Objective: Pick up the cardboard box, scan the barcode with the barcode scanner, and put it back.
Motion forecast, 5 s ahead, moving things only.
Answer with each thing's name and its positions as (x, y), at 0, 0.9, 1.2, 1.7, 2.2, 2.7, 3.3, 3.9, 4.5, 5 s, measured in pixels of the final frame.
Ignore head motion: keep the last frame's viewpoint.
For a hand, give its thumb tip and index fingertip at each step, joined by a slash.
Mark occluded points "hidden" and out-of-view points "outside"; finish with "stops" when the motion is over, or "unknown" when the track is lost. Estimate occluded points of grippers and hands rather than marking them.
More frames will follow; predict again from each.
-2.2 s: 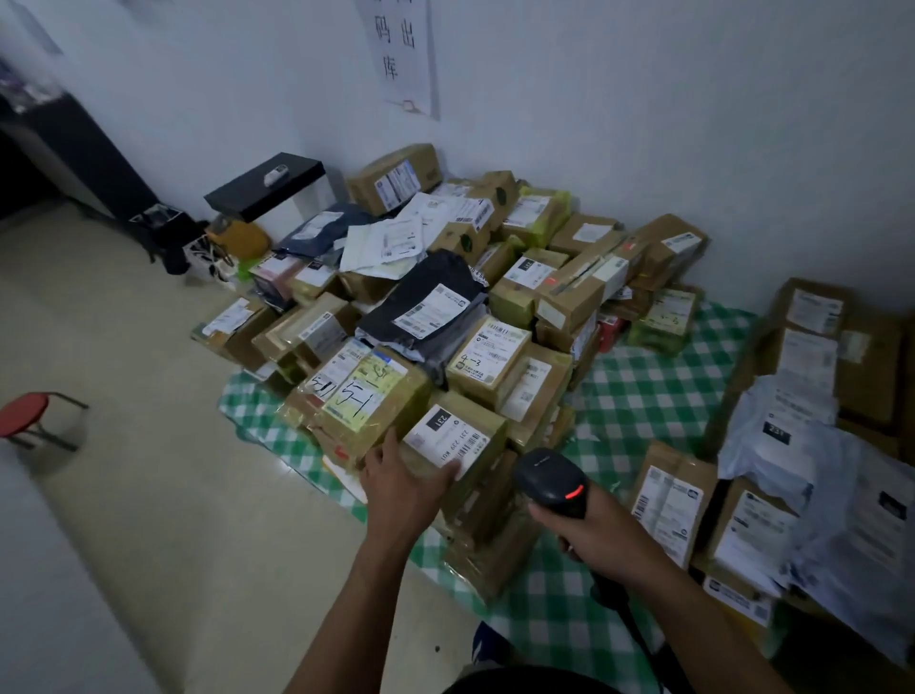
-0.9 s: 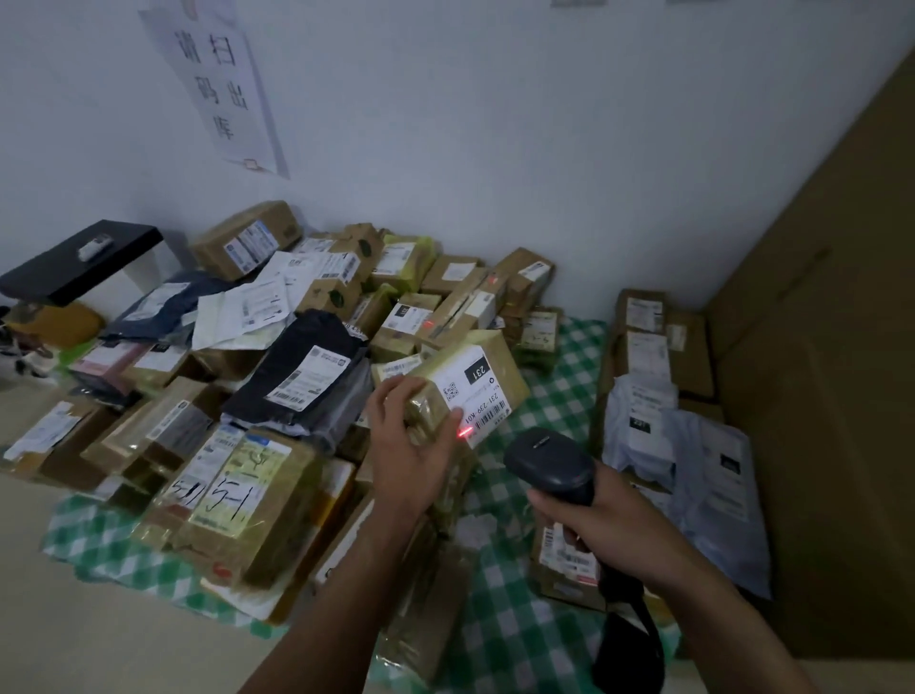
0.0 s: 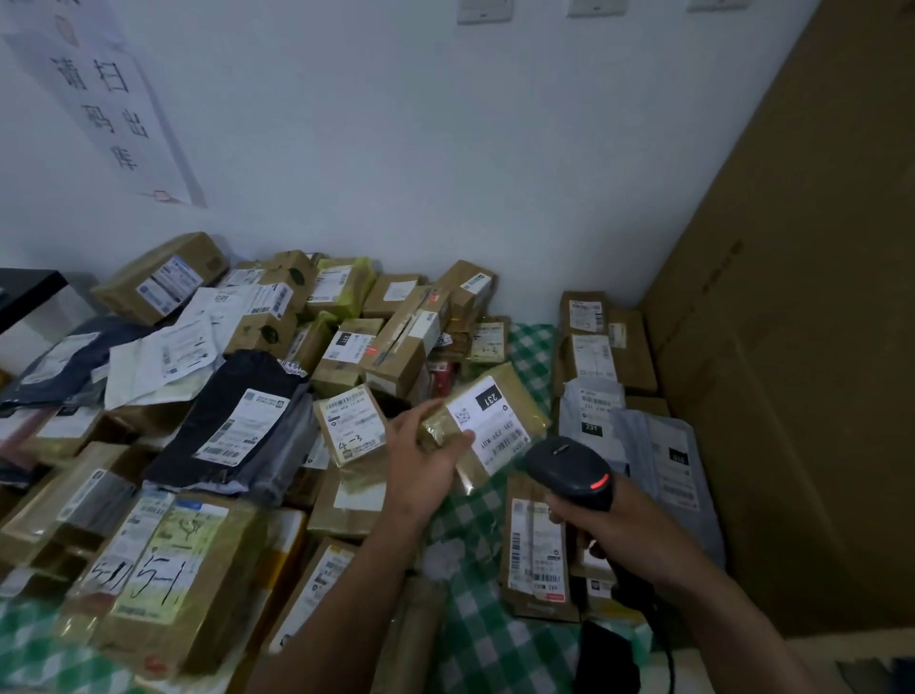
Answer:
black barcode scanner: (572, 475) (704, 428) (693, 430) (583, 443) (515, 465) (506, 476) (527, 460) (536, 452) (599, 452) (568, 449)
yellow-taped cardboard box with 231 label: (486, 425) (651, 355) (656, 365) stops
small cardboard box marked 4-3: (355, 429) (355, 429) (355, 429) (355, 429) (354, 422) (377, 442) (453, 428) (453, 424) (514, 405) (528, 436)
left hand: (469, 435)/(446, 406) (647, 335)/(625, 359) (644, 362)/(628, 373) (468, 418)/(456, 404) (383, 434)/(323, 434) (399, 472)/(339, 434) (479, 461)/(408, 414) (476, 456)/(411, 411) (517, 417)/(499, 410) (516, 459)/(519, 454)
right hand: (549, 499)/(548, 482) (674, 437)/(681, 435) (662, 434)/(669, 427) (562, 458)/(561, 446) (495, 486)/(497, 485) (487, 501)/(492, 505) (497, 476)/(501, 484) (509, 467)/(508, 461) (576, 465)/(575, 472) (547, 462)/(549, 462)

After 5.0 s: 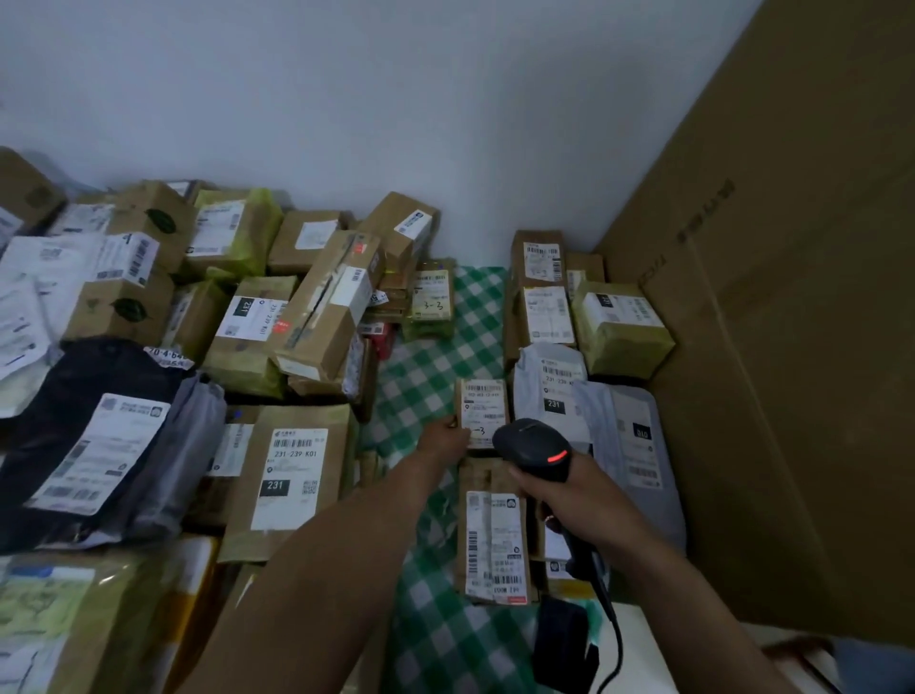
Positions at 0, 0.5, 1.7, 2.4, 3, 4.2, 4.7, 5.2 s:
black barcode scanner: (536, 452) (473, 496) (454, 532) (500, 487) (518, 469) (545, 374) (529, 363) (531, 361)
flat cardboard box with 231 label: (290, 482) (280, 487) (344, 503) (394, 448) (404, 425) (473, 287) (483, 289) (487, 287)
left hand: (471, 438)/(473, 429) (331, 488)/(317, 465) (365, 515)/(323, 471) (404, 485)/(326, 404) (434, 441)/(343, 376) (471, 334)/(432, 284) (473, 331)/(447, 301) (440, 300)/(440, 300)
right hand: (511, 470)/(514, 468) (450, 527)/(453, 511) (430, 557)/(431, 530) (470, 514)/(472, 513) (482, 489)/(491, 506) (521, 386)/(521, 389) (508, 375)/(506, 374) (510, 373)/(509, 374)

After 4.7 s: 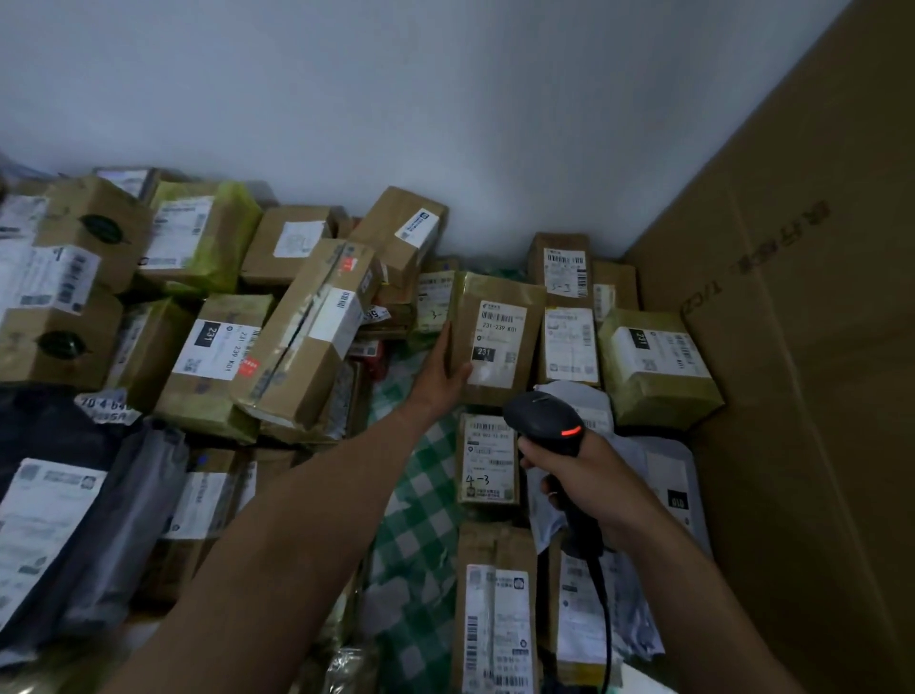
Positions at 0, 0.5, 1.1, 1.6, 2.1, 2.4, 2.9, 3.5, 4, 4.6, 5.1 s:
black barcode scanner: (548, 425) (551, 425) (544, 414) (540, 399) (539, 399) (538, 399) (546, 405) (553, 402) (606, 440) (667, 599) (634, 638)
flat cardboard box with 231 label: (495, 339) (484, 371) stops
yellow-taped cardboard box marked 3-3: (436, 301) (436, 301) (436, 301) (436, 301) (447, 280) (480, 265) (471, 275) (494, 264) (475, 361) (513, 584) (458, 554)
left hand: (481, 363)/(451, 323) (443, 324)/(443, 323) (491, 250)/(486, 241) (486, 286)/(475, 292) (478, 318)/(471, 260) (486, 308)/(485, 239) (486, 318)/(476, 283) (490, 314)/(478, 248) (527, 423)/(438, 352) (492, 645)/(438, 548) (460, 621)/(346, 500)
right hand: (521, 440)/(519, 435) (525, 439)/(523, 436) (520, 428)/(520, 431) (519, 412)/(516, 412) (517, 411)/(515, 413) (516, 410)/(513, 411) (523, 418)/(521, 412) (528, 412)/(525, 415) (568, 446)/(582, 413) (564, 643)/(594, 557) (572, 657)/(584, 623)

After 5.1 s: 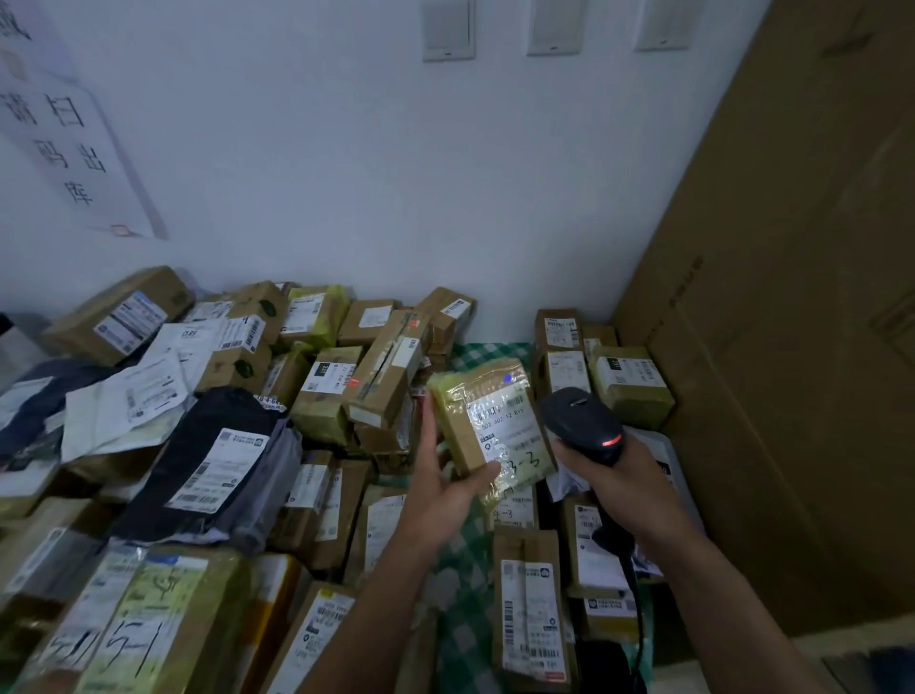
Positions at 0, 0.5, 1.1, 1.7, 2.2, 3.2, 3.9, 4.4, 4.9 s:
black barcode scanner: (585, 428) (558, 450) (555, 444) (585, 451) (552, 459) (469, 570) (433, 629) (495, 489) (523, 454)
yellow-taped cardboard box marked 3-3: (493, 426) (453, 405) (456, 402) (511, 463) (519, 470) stops
brown cardboard box with white label and yellow sticker: (315, 637) (315, 637) (315, 637) (315, 637) (315, 637) (379, 684) (413, 687) (436, 527) (451, 429)
left hand: (498, 471)/(433, 391) (471, 441)/(395, 379) (469, 439)/(401, 376) (500, 481)/(495, 449) (497, 459)/(485, 455) (359, 647)/(333, 616) (399, 682)/(382, 659) (433, 566)/(381, 495) (468, 456)/(393, 404)
right hand: (555, 443)/(560, 429) (533, 467)/(535, 453) (534, 463)/(534, 451) (563, 467)/(565, 458) (530, 474)/(533, 457) (448, 597)/(450, 570) (411, 655)/(412, 638) (469, 506)/(469, 482) (497, 472)/(495, 465)

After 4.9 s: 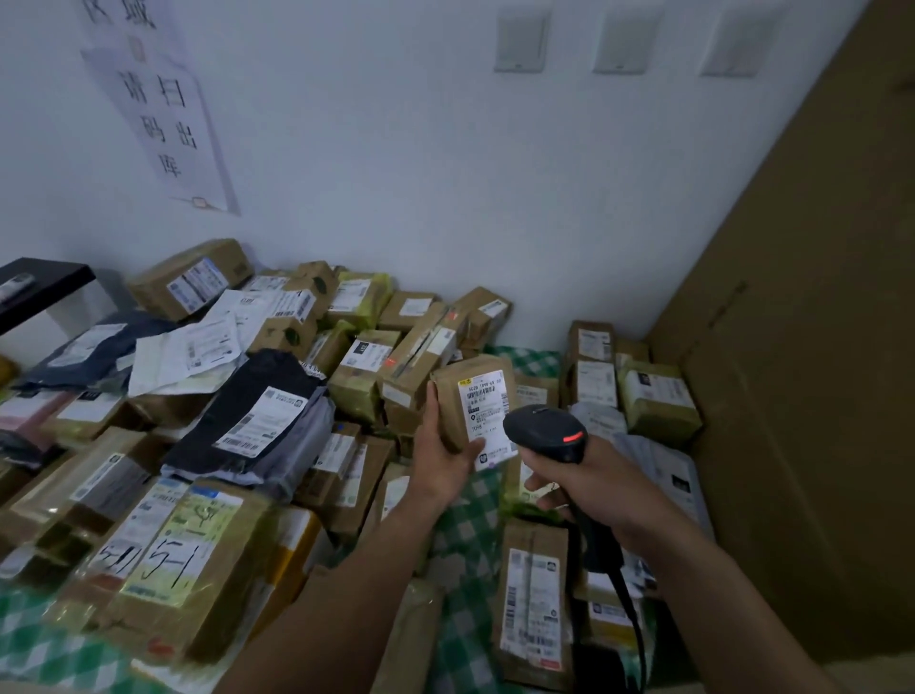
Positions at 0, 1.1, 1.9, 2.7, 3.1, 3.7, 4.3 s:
black barcode scanner: (548, 435) (605, 376) (582, 377) (510, 529) (506, 527) (507, 492) (509, 446)
brown cardboard box with white label and yellow sticker: (479, 412) (511, 364) (538, 390) stops
tape-wrapped cardboard box with narrow barcode label: (409, 634) (409, 634) hidden (414, 622) (418, 629) (434, 531) (453, 493)
left hand: (492, 439)/(427, 382) (505, 373)/(479, 357) (532, 379)/(520, 373) (425, 639)/(392, 606) (443, 665)/(381, 604) (483, 565)/(416, 527) (457, 520)/(416, 484)
right hand: (520, 448)/(519, 442) (581, 384)/(583, 377) (561, 383)/(566, 386) (490, 547)/(491, 533) (485, 545)/(489, 526) (483, 504)/(487, 487) (474, 486)/(479, 457)

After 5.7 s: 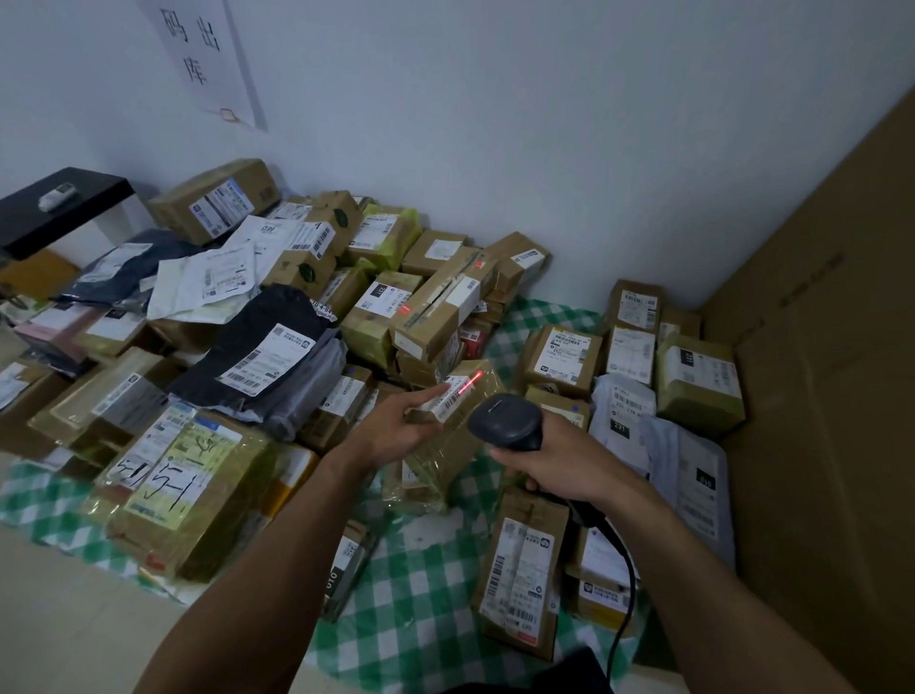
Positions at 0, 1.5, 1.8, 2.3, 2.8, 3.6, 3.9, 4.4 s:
black barcode scanner: (509, 425) (640, 354) (641, 352) (645, 369) (647, 487) (622, 628) (597, 625) (485, 630)
tape-wrapped cardboard box with narrow barcode label: (452, 422) (585, 294) (579, 310) stops
small black rectangular device: (575, 674) (575, 674) (575, 674) (575, 674) (575, 674) outside outside outside
left hand: (441, 424)/(451, 381) (580, 304)/(573, 290) (577, 314)/(570, 316) (588, 334)/(590, 326) (584, 524)/(582, 523) outside/(556, 678) outside/(517, 676) (442, 652)/(442, 627)
right hand: (491, 447)/(489, 420) (619, 355)/(622, 359) (620, 356)/(624, 361) (623, 374)/(630, 384) (618, 497)/(621, 479) (596, 646)/(599, 629) (569, 645)/(574, 634) (457, 652)/(466, 628)

